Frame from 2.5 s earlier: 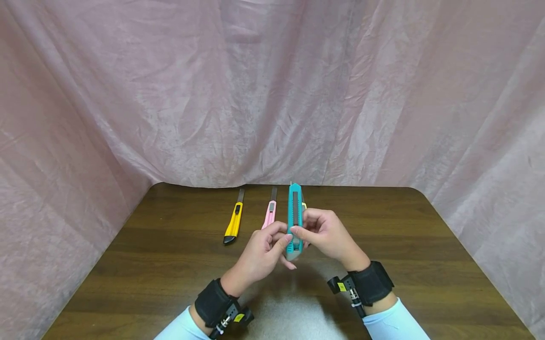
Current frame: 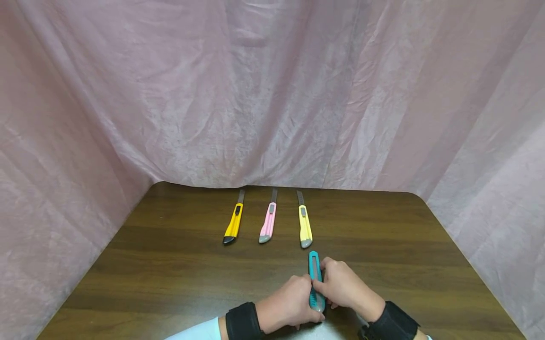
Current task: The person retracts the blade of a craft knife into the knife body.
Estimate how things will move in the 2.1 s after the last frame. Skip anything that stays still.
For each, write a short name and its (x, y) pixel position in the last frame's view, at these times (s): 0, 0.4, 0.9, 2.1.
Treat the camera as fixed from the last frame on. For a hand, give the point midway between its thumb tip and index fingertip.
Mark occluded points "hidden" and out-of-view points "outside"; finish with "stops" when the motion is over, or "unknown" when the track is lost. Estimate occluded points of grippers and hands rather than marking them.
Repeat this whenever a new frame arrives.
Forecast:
left hand: (317, 306) (315, 304) (314, 303) (302, 264)
right hand: (312, 276) (312, 275) (312, 276) (298, 216)

